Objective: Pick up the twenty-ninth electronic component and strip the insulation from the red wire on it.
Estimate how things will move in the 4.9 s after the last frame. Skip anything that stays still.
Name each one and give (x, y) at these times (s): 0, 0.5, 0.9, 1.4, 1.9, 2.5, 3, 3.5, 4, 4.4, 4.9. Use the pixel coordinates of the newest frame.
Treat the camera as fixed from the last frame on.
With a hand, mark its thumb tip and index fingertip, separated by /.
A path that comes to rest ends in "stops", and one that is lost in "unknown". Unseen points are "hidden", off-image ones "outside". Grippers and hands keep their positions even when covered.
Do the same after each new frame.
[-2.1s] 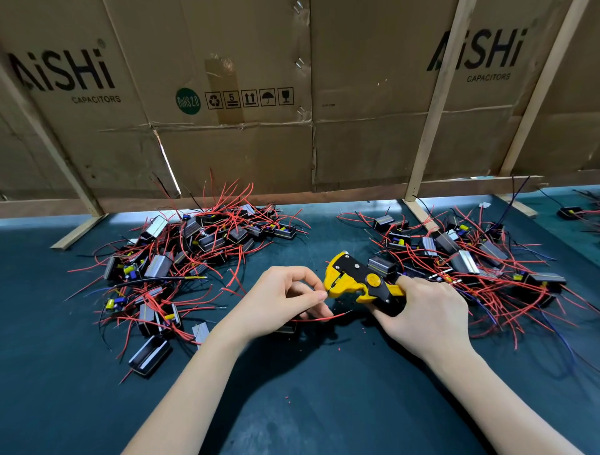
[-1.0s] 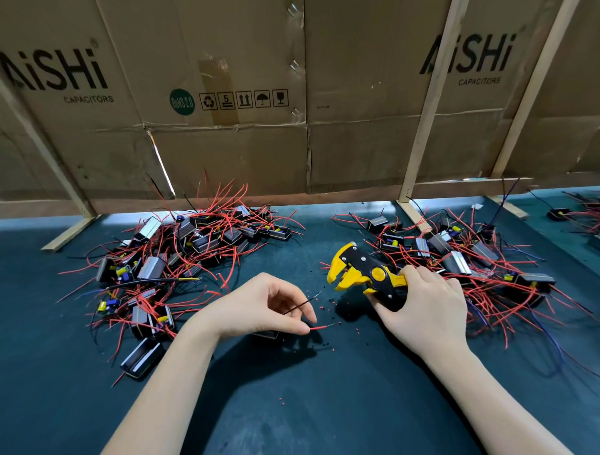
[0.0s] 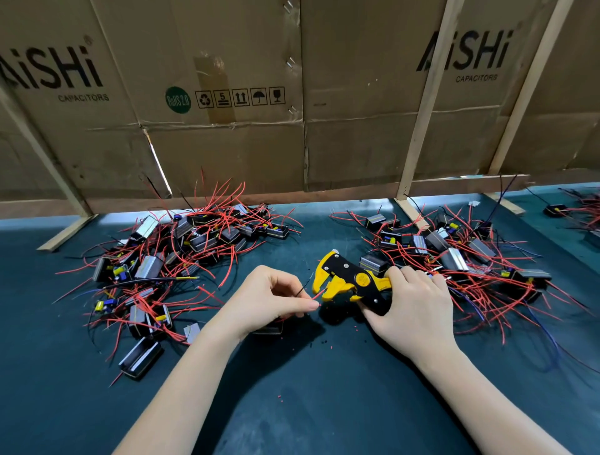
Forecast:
yellow and black wire stripper: (353, 280) (350, 281) (350, 280) (349, 280) (351, 279) (349, 282) (353, 278) (368, 268) stops
black and silver component with wires: (269, 328) (270, 334) (269, 335) (269, 334) (269, 334) (268, 335) (265, 336) (251, 339) (243, 338) (248, 336) (238, 337)
left hand: (319, 307)/(309, 312) (316, 307)/(306, 312) (316, 307)/(304, 313) (316, 307)/(305, 312) (316, 308)/(303, 313) (315, 309)/(295, 315) (310, 316)/(297, 320) (306, 294)/(300, 316) (298, 282)/(305, 297) (284, 277)/(296, 292) (302, 276)/(296, 288)
right hand: (361, 306)/(393, 292) (358, 308)/(389, 298) (358, 306)/(388, 299) (358, 305)/(389, 300) (358, 305)/(389, 300) (356, 312)/(389, 308) (359, 310)/(392, 313) (362, 291)/(397, 299) stops

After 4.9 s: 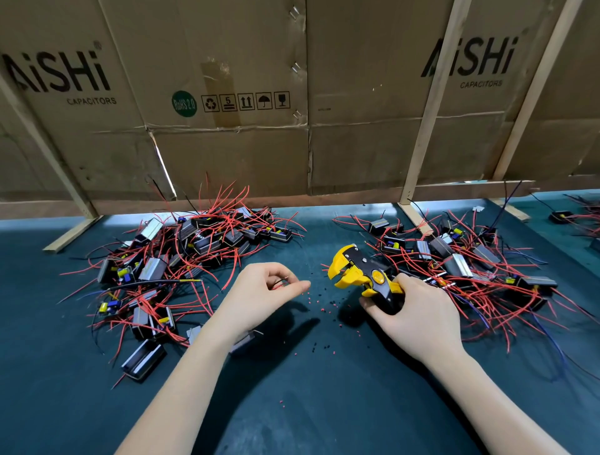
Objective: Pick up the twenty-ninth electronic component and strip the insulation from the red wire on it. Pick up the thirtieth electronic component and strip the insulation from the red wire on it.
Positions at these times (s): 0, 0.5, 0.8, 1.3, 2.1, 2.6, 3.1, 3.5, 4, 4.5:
yellow and black wire stripper: (368, 275) (360, 287) (372, 266) (421, 259) (397, 257) (390, 257) (379, 259) (387, 256) (389, 256) (363, 271)
black and silver component with wires: (242, 341) (340, 278) (404, 298) (480, 278) (478, 329) stops
black and silver component with wires: (153, 270) (153, 270) (153, 270) (154, 268) (159, 225) (275, 319) (278, 299) (274, 298) (281, 325) (280, 325)
left hand: (305, 280)/(299, 292) (344, 272)/(338, 210) (303, 259)/(311, 228) (154, 267)/(126, 263) (162, 222)/(156, 214) (286, 314)/(285, 300) (296, 308)/(298, 289) (290, 305)/(292, 297) (291, 283)/(277, 291) (309, 303)/(299, 308)
right hand: (362, 299)/(401, 308) (352, 303)/(385, 302) (368, 291)/(394, 299) (417, 246)/(379, 280) (364, 298)/(364, 276) (365, 286)/(372, 291) (358, 290)/(368, 298) (367, 286)/(372, 293) (368, 286)/(371, 292) (363, 300)/(384, 284)

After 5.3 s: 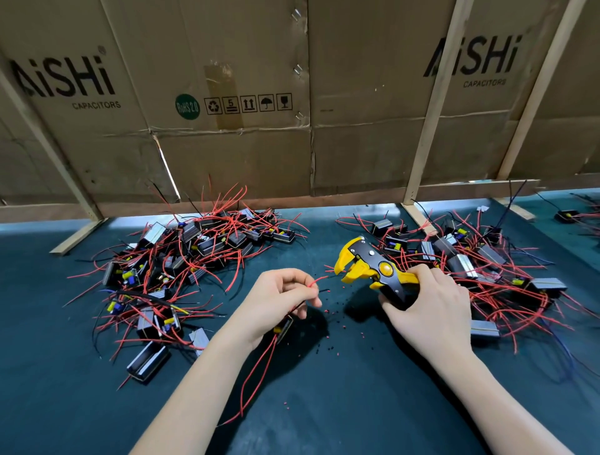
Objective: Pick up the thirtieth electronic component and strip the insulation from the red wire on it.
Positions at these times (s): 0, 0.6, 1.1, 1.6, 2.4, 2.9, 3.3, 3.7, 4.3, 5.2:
yellow and black wire stripper: (375, 267) (368, 274) (367, 273) (366, 275) (363, 282) (376, 275) (373, 274) (373, 275) (371, 276) (366, 278)
black and silver component with wires: (283, 326) (289, 324) (294, 326) (294, 329) (291, 330) (281, 336) (268, 339) (269, 340) (263, 341) (282, 343)
left hand: (313, 292)/(315, 292) (319, 292)/(322, 288) (324, 294)/(323, 291) (325, 292)/(322, 294) (323, 297)/(320, 299) (308, 296)/(315, 299) (320, 296)/(310, 303) (317, 294)/(312, 303) (318, 295)/(308, 301) (320, 291)/(323, 306)
right hand: (384, 299)/(409, 281) (383, 307)/(410, 285) (381, 310)/(409, 289) (381, 308)/(410, 296) (377, 313)/(407, 311) (380, 300)/(414, 304) (374, 299)/(407, 302) (373, 302)/(406, 304) (371, 302)/(405, 303) (374, 307)/(409, 296)

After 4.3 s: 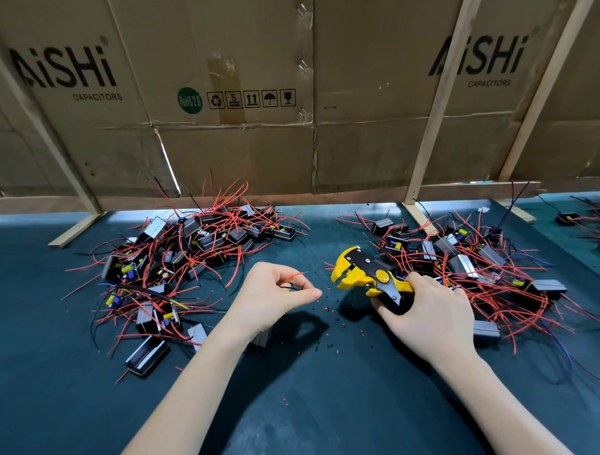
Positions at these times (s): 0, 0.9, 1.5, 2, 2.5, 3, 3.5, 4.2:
black and silver component with wires: (262, 338) (282, 340) stops
left hand: (319, 293)/(309, 298) (321, 289)/(324, 303) (320, 288)/(322, 298) (320, 289)/(324, 298) (321, 290)/(325, 298) (319, 294)/(322, 300) stops
right hand: (372, 301)/(405, 302) (374, 306)/(409, 295) (373, 306)/(409, 296) (376, 306)/(410, 298) (376, 306)/(408, 300) (373, 310)/(405, 305) (372, 311)/(403, 305) (372, 315)/(404, 314)

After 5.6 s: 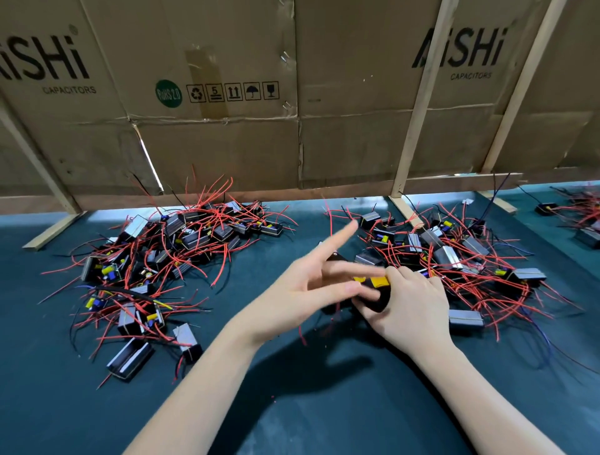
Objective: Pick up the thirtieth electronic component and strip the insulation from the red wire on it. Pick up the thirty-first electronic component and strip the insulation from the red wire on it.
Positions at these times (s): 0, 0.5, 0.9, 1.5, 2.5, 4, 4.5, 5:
yellow and black wire stripper: (367, 281) (366, 260) (355, 271) (359, 268) (380, 249) (390, 248) (394, 245) (400, 246)
black and silver component with wires: (332, 306) (306, 277) (280, 246) (433, 241) stops
black and silver component with wires: hidden hidden hidden hidden (222, 252) (270, 299) stops
left hand: (354, 286)/(363, 233) (331, 306)/(305, 288) (272, 252)/(270, 266) (287, 216)/(283, 202) (198, 220)/(202, 218) (285, 306)/(276, 281) (317, 316)/(334, 298) (303, 298)/(291, 301)
right hand: (357, 301)/(384, 290) (360, 283)/(384, 285) (354, 295)/(381, 286) (355, 289)/(374, 285) (364, 275)/(349, 272) (367, 270)/(354, 272) (374, 264)/(357, 273) (367, 270)/(366, 281)

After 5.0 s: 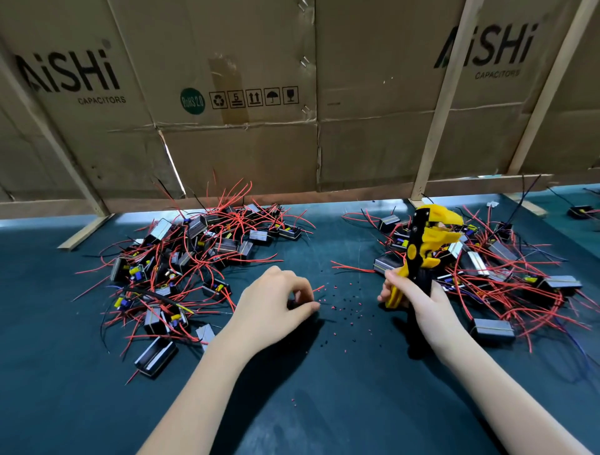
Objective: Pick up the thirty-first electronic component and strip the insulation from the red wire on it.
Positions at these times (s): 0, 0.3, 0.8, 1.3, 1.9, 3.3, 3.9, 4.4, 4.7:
yellow and black wire stripper: (423, 250) (399, 258) (378, 273) (373, 275) (370, 276) (365, 283) (362, 284) (384, 268) (381, 270)
black and silver component with wires: (292, 302) (294, 289) (299, 298) (305, 330) (303, 337) (303, 350) (298, 350) (287, 341) (286, 342)
left hand: (322, 301)/(310, 304) (315, 290)/(313, 290) (328, 301)/(328, 305) (326, 298)/(330, 305) (331, 298)/(336, 310) (330, 305)/(333, 319) (329, 304)/(332, 317) (320, 300)/(322, 307) (325, 329)/(321, 321)
right hand: (388, 274)/(387, 285) (370, 290)/(387, 296) (382, 299)/(416, 288) (384, 302)/(419, 287) (384, 299)/(418, 291) (378, 309)/(409, 295) (376, 319)/(409, 313) (382, 291)/(419, 288) (380, 290)/(417, 286)

